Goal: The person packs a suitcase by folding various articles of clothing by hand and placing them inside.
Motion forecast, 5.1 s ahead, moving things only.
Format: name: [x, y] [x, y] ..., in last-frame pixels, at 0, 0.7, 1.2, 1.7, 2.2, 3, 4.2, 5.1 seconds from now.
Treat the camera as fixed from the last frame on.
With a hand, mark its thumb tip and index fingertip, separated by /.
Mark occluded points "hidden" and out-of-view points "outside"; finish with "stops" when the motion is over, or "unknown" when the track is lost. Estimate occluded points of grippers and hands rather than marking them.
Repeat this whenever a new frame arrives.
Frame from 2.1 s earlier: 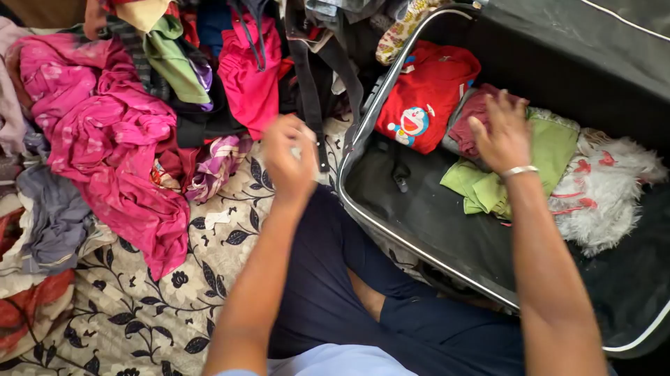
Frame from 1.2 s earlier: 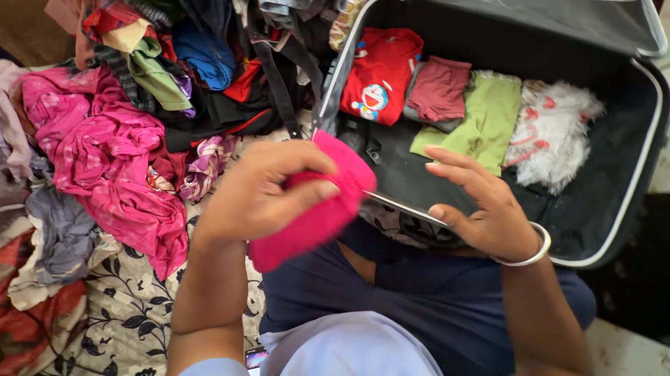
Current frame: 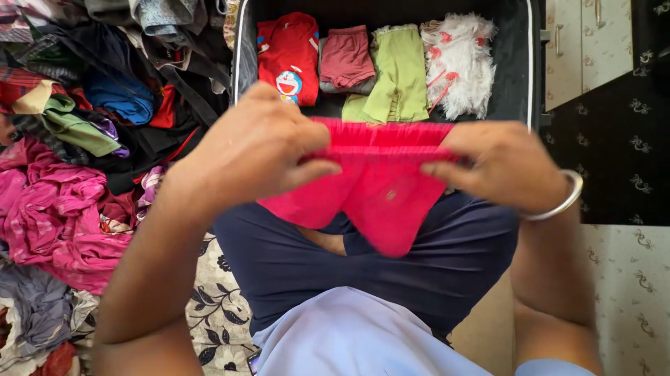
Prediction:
bright pink shorts: [372, 178] [380, 115] [385, 75] [397, 86] [360, 67] [401, 96] [388, 114] [339, 72]
left hand: [329, 174]/[312, 161] [355, 91]/[337, 88] [410, 114]/[376, 44] [385, 59]/[382, 20] [311, 33]/[290, 4] [390, 101]/[393, 50] [360, 102]/[358, 87] [336, 80]/[326, 52]
right hand: [425, 174]/[438, 160] [411, 94]/[424, 98] [403, 107]/[405, 70] [430, 106]/[448, 55] [423, 107]/[414, 95] [411, 129]/[451, 60] [416, 122]/[424, 109] [422, 99]/[435, 85]

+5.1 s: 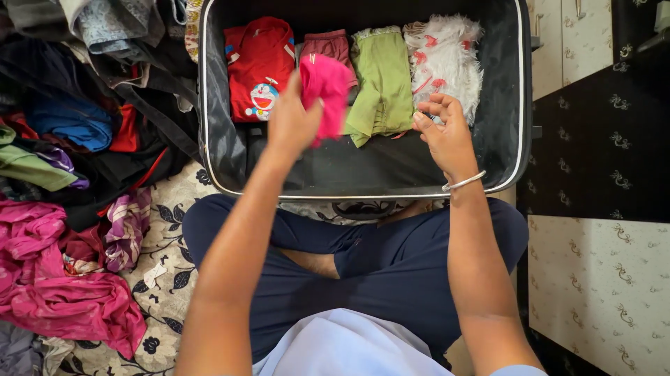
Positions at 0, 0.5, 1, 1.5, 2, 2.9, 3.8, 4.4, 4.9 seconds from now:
bright pink shorts: [326, 92] [333, 50] [331, 52] [325, 60] stops
purple and white plaid garment: [127, 229] [127, 229] [127, 229] [127, 229] [127, 229] [127, 263] [273, 233] [371, 68] [377, 149]
left hand: [323, 102]/[310, 72] [342, 82]/[351, 57] [363, 56]/[355, 27] [355, 79]/[349, 42] [305, 152]/[290, 112] [146, 221]/[109, 219] [201, 260]/[226, 240] [249, 100]/[202, 56] [331, 132]/[337, 117]
right hand: [418, 118]/[430, 100] [422, 114]/[431, 96] [422, 108]/[430, 90] [409, 113]/[416, 98] [326, 194]/[331, 171] [330, 208]/[330, 190] [279, 245]/[277, 201] [443, 54]/[460, 28] [422, 127]/[412, 97]

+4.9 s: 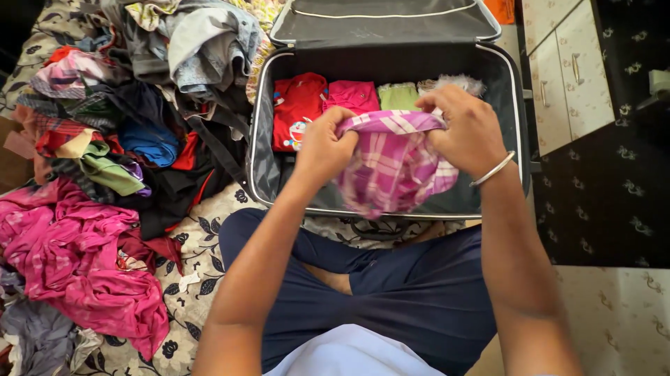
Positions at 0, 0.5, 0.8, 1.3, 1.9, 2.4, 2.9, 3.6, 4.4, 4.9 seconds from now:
purple and white plaid garment: [393, 159] [392, 146] [404, 160] [387, 168] [382, 173] [390, 133] [401, 135] [385, 144] [376, 133] [400, 154]
left hand: [355, 133]/[361, 123] [367, 129]/[362, 131] [358, 146]/[354, 124] [359, 167]/[348, 162] [340, 169]/[339, 165] [360, 120]/[358, 123] [366, 125]/[359, 118] [332, 114]/[325, 118] [382, 128]/[397, 146] [389, 145]/[370, 100]
right hand: [427, 129]/[419, 105] [445, 118]/[446, 117] [445, 118]/[449, 124] [436, 151]/[442, 144] [448, 161]/[449, 157] [419, 125]/[431, 128] [456, 108]/[452, 114] [446, 119]/[455, 119] [390, 147]/[395, 127] [442, 141]/[431, 131]

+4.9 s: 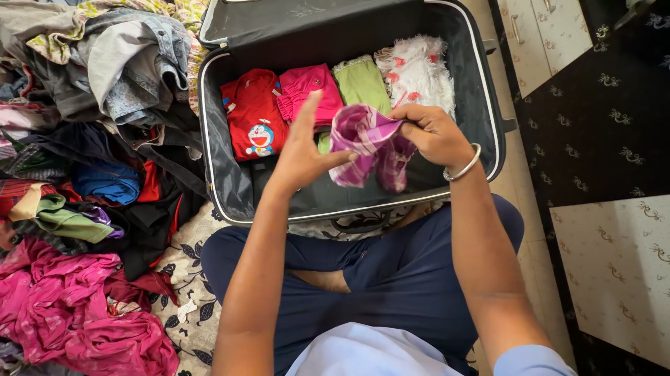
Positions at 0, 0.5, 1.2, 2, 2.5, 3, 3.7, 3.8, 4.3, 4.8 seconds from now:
purple and white plaid garment: [368, 144] [366, 137] [364, 129] [324, 127] [318, 96] [352, 133] [331, 175] [328, 170] [315, 94] [301, 97]
left hand: [345, 146]/[314, 103] [335, 116]/[330, 114] [382, 154]/[351, 112] [299, 91]/[303, 85] [302, 101]/[299, 94] [325, 126]/[330, 116] [320, 166]/[323, 154] [314, 157]/[315, 144] [284, 159]/[273, 149] [285, 160]/[271, 147]
right hand: [402, 128]/[388, 119] [396, 112]/[394, 106] [384, 113]/[390, 106] [357, 166]/[344, 136] [377, 113]/[347, 127] [410, 102]/[355, 107] [335, 181]/[331, 149] [331, 174]/[327, 158] [318, 96]/[314, 87] [303, 83]/[295, 67]

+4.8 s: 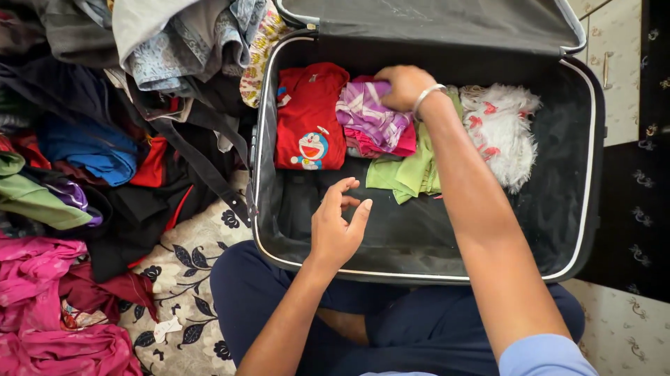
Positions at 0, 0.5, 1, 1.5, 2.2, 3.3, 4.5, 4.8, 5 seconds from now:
heap of mixed clothes: [105, 127] [105, 127] [105, 127] [105, 127] [105, 127] [91, 150] [53, 170] [86, 177] [76, 171]
light blue-grey patterned shirt: [183, 42] [183, 42] [183, 42] [183, 42] [183, 42] [183, 42] [12, 141] [61, 188] [91, 168]
left hand: [367, 204]/[352, 182] [368, 203]/[354, 185] [372, 204]/[359, 187] [375, 206]/[363, 185] [313, 335]/[307, 328] [218, 134]/[211, 97] [32, 243]/[20, 251] [67, 262]/[60, 270] [77, 264]/[71, 270]
right hand: [385, 101]/[379, 78] [387, 121]/[376, 100] [392, 132]/[384, 108] [357, 122]/[361, 97] [352, 144]/[361, 104] [328, 285]/[322, 255] [334, 298]/[333, 268] [336, 298]/[336, 267] [324, 267]/[316, 235]

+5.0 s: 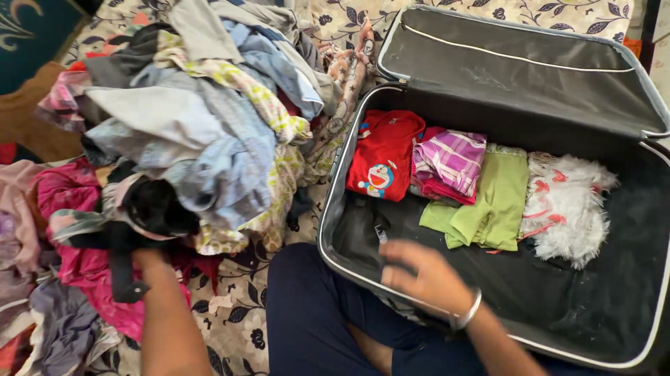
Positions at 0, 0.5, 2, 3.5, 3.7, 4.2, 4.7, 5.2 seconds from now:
heap of mixed clothes: [178, 146] [170, 135] [187, 177] stops
light blue-grey patterned shirt: [194, 146] [206, 134] [234, 202] [370, 249] [530, 209] outside outside [615, 326]
left hand: [154, 224]/[148, 228] [161, 244]/[155, 241] [315, 239]/[271, 214] [333, 359]/[339, 359] [298, 336]/[304, 330] [389, 324]/[385, 294] [502, 341]/[491, 282] [454, 245]/[449, 249]
right hand: [384, 276]/[380, 246] [358, 210]/[355, 170] [444, 342]/[448, 307] [406, 243]/[387, 222] [456, 192]/[406, 180] outside outside outside

